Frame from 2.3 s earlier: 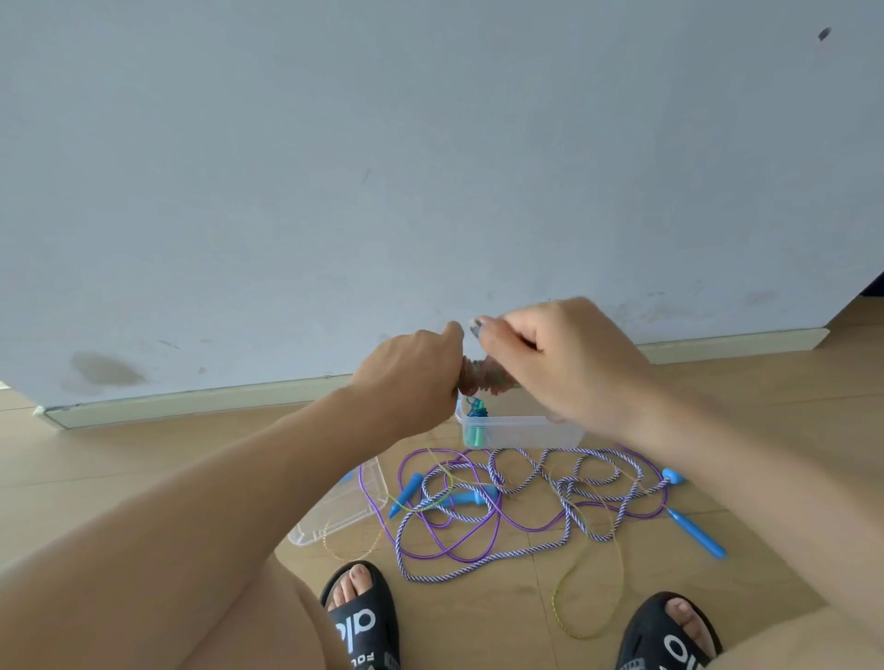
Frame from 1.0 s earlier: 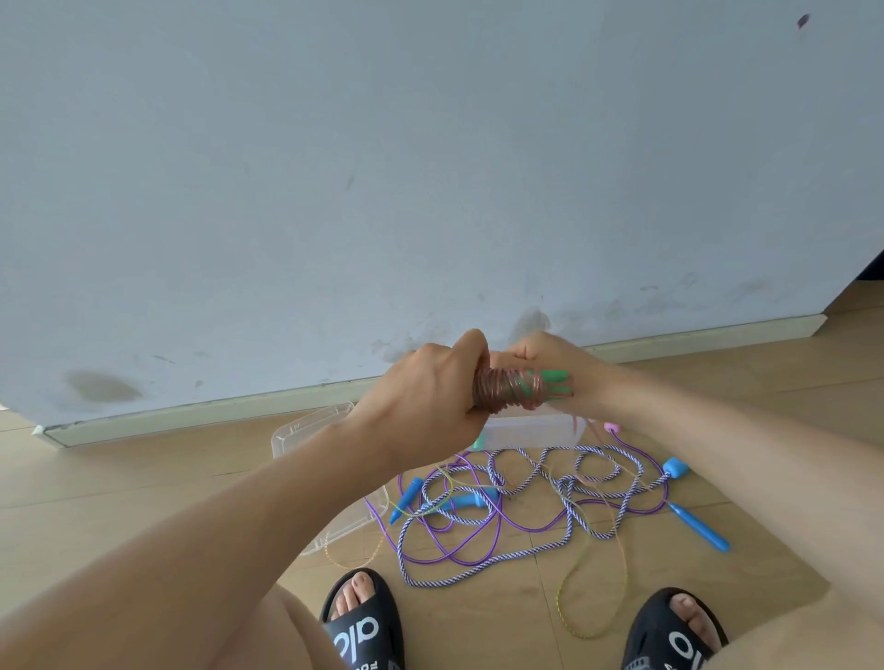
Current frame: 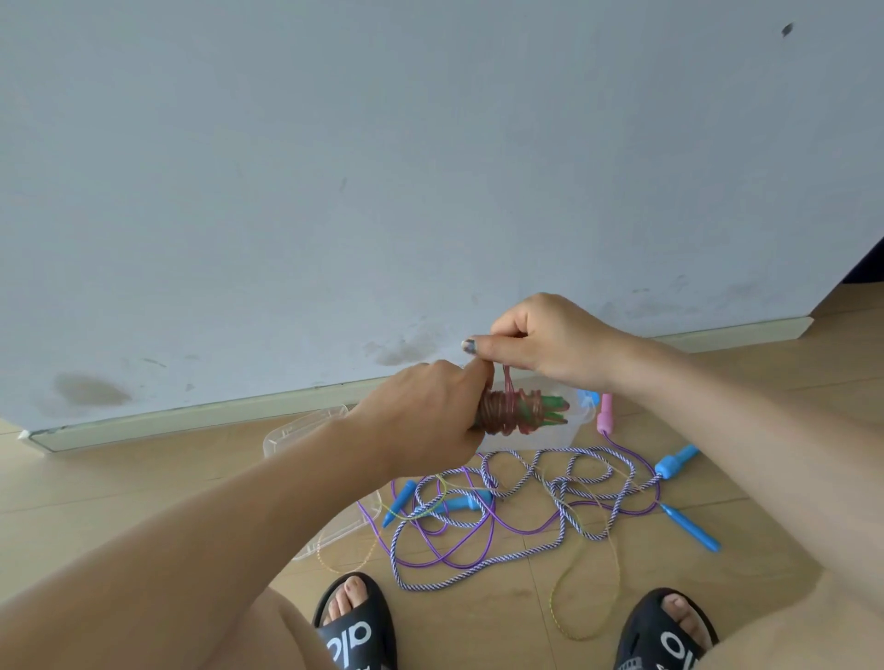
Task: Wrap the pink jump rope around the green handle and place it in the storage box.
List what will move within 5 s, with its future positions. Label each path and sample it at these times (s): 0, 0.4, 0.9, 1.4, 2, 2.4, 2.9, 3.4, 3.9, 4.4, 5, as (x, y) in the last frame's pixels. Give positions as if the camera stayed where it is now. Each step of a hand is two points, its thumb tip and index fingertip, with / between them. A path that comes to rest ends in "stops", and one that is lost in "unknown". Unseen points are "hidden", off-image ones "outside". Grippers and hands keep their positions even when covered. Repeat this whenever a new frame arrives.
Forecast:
pink jump rope with green handles: (508, 410) (470, 350) (461, 363) (482, 388) (495, 383) (486, 354) (492, 331) (488, 315) (477, 322) (479, 323) (473, 317)
left hand: (477, 410)/(473, 385) (452, 379)/(453, 371) (437, 384)/(429, 382) (450, 402)/(448, 378) (510, 378)/(504, 392) (495, 354)/(487, 375) (505, 342)/(490, 336) (492, 321)/(491, 339) (498, 327)/(484, 329) (504, 324)/(489, 333) (501, 320)/(481, 321)
right hand: (466, 339)/(535, 346) (497, 346)/(516, 370) (462, 378)/(526, 384) (450, 328)/(522, 350) (467, 330)/(507, 372) (523, 299)/(516, 332) (534, 320)/(525, 313) (519, 316)/(522, 296) (517, 309)/(517, 324) (525, 300)/(527, 290) (518, 304)/(515, 301)

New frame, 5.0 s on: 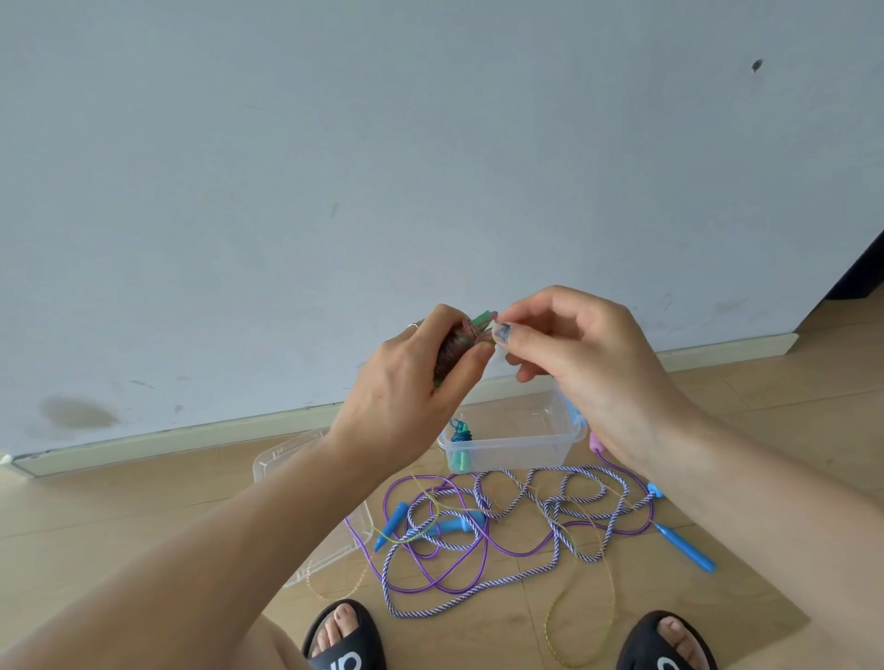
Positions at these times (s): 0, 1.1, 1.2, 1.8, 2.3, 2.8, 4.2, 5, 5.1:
pink jump rope with green handles: (459, 343) (495, 342) (494, 341) (492, 342) (490, 331) (483, 336) (497, 385) stops
left hand: (486, 345)/(467, 346) (491, 340)/(461, 340) (489, 338)/(460, 341) (483, 342)/(455, 345) (464, 346)/(450, 327) (478, 340)/(475, 359) (488, 330)/(465, 330) (481, 324)/(474, 311) (483, 327)/(479, 323)
right hand: (502, 330)/(499, 326) (510, 331)/(505, 327) (508, 329)/(503, 326) (505, 333)/(496, 332) (502, 316)/(495, 313) (489, 321)/(476, 323) (497, 331)/(494, 361) (522, 313)/(522, 338) (520, 316)/(524, 340)

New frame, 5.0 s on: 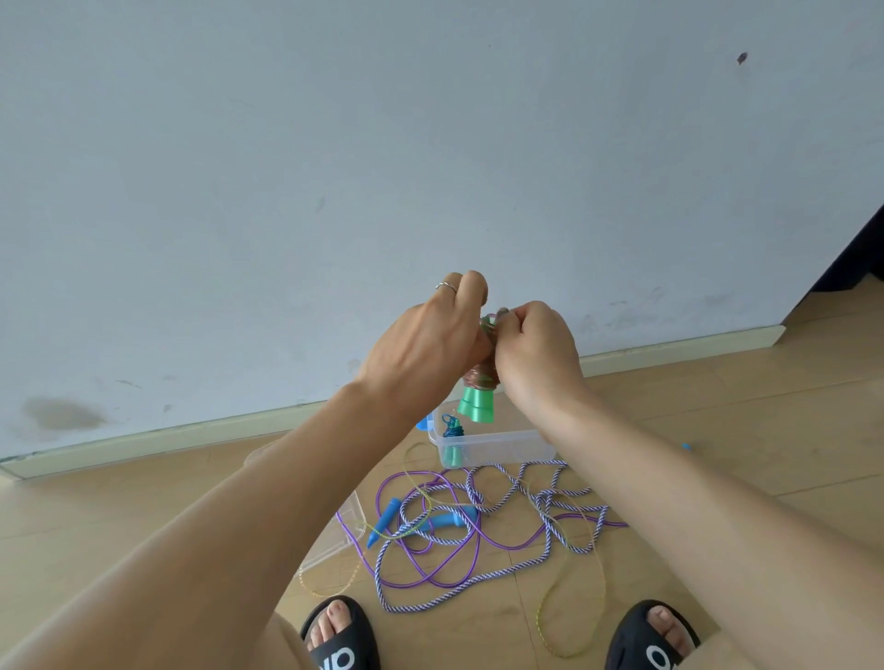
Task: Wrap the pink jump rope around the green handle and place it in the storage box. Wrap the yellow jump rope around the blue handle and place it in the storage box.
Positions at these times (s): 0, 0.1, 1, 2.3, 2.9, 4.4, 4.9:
pink jump rope with green handles: (481, 373) (482, 376) (491, 361) (469, 428) stops
yellow jump rope with blue handles: (566, 560) (566, 560) (566, 560) (566, 560) (432, 511) (437, 347) (433, 357)
left hand: (467, 318)/(461, 306) (469, 321)/(466, 317) (430, 321)/(435, 341) (433, 444)/(426, 409) (420, 524)/(416, 515) (409, 214)/(410, 265) (338, 245)/(349, 271)
right hand: (509, 307)/(508, 332) (507, 310)/(511, 334) (481, 358)/(492, 353) (474, 397)/(474, 393) (463, 496)/(459, 492) (417, 416)/(424, 419) (468, 392)/(475, 419)

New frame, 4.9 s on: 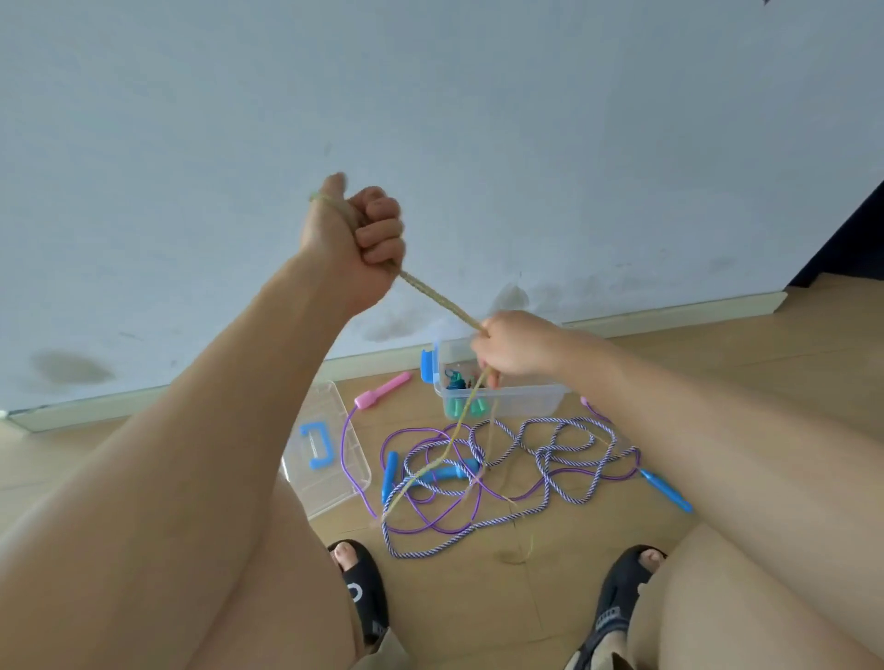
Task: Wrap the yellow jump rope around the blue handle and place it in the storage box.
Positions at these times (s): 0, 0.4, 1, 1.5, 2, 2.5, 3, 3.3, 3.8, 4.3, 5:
yellow jump rope with blue handles: (445, 303) (486, 270) (460, 295) (493, 268) (453, 248) (483, 292) (470, 286) (460, 289) (455, 301) (509, 310) (500, 320)
left hand: (352, 183)/(365, 207) (394, 400)/(413, 369) (448, 318)/(448, 315) (419, 360)/(414, 290) (360, 207)/(358, 240) (479, 316)/(479, 331) (444, 274)/(442, 299) (417, 272)/(416, 295) (367, 291)/(370, 310) (480, 302)/(477, 313) (377, 360)/(364, 345)
right hand: (478, 339)/(484, 365) (510, 256)/(521, 278) (452, 293)/(467, 296) (501, 271)/(522, 286) (510, 300)/(532, 323) (486, 290)/(508, 309) (483, 293)/(501, 328) (493, 305)/(506, 339) (504, 314)/(518, 342) (480, 295)/(483, 331) (504, 312)/(510, 347)

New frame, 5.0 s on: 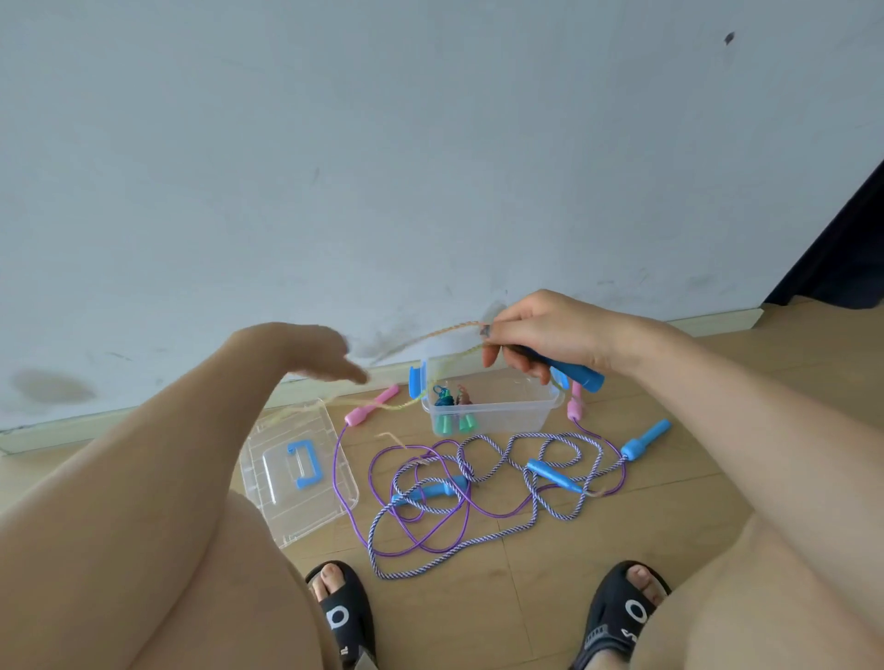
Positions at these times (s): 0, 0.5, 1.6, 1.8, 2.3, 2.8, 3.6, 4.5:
yellow jump rope with blue handles: (483, 338) (468, 334) (468, 340) (497, 337) (473, 316) (461, 320) (451, 301) (447, 376)
left hand: (363, 379)/(350, 363) (397, 327)/(391, 338) (361, 324)/(350, 329) (385, 341)/(368, 322) (489, 351)/(482, 342) (447, 348)/(433, 343) (446, 314)/(415, 326) (476, 389)/(433, 363)
right hand: (486, 332)/(492, 366) (474, 330)/(481, 363) (477, 341)/(482, 371) (475, 324)/(470, 350) (475, 280)/(457, 298) (481, 293)/(492, 325) (480, 258)/(473, 297) (460, 361)/(491, 375)

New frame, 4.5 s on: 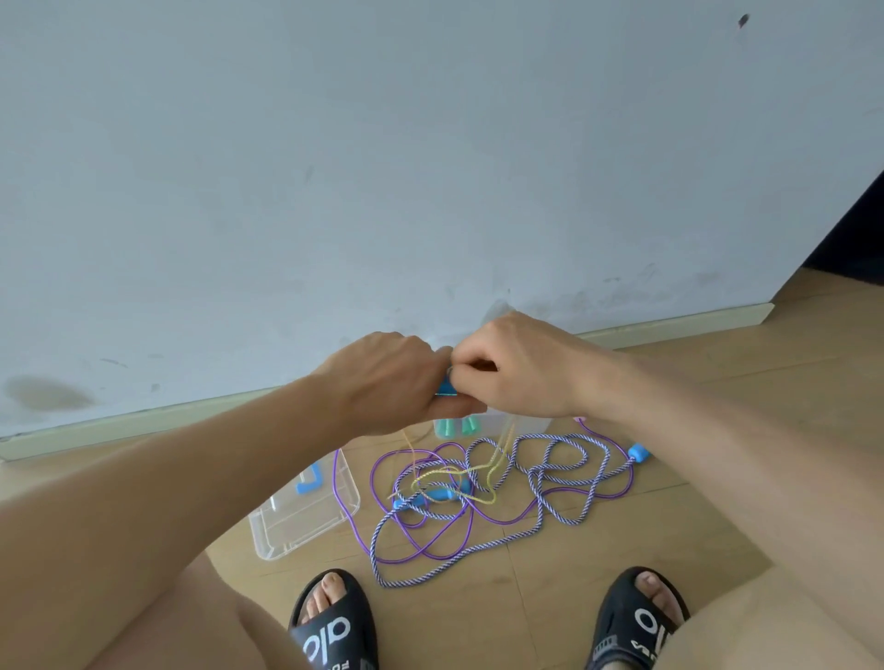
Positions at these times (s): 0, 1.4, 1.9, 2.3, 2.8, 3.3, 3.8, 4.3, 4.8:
yellow jump rope with blue handles: (447, 385) (432, 329) (455, 374) (488, 378) (464, 322) (440, 362) (492, 391) (489, 394) (491, 361)
left hand: (479, 400)/(433, 371) (443, 333)/(429, 318) (465, 402)/(455, 365) (467, 380)/(461, 355) (444, 332)/(422, 343) (419, 352)/(418, 348) (472, 380)/(447, 378) (470, 398)/(449, 393) (475, 370)/(465, 365)
right hand: (461, 371)/(494, 386) (452, 339)/(483, 373) (440, 327)/(497, 360) (443, 299)/(492, 349) (474, 329)/(489, 362) (432, 320)/(499, 348) (424, 300)/(499, 312) (414, 320)/(499, 330) (445, 323)/(504, 346)

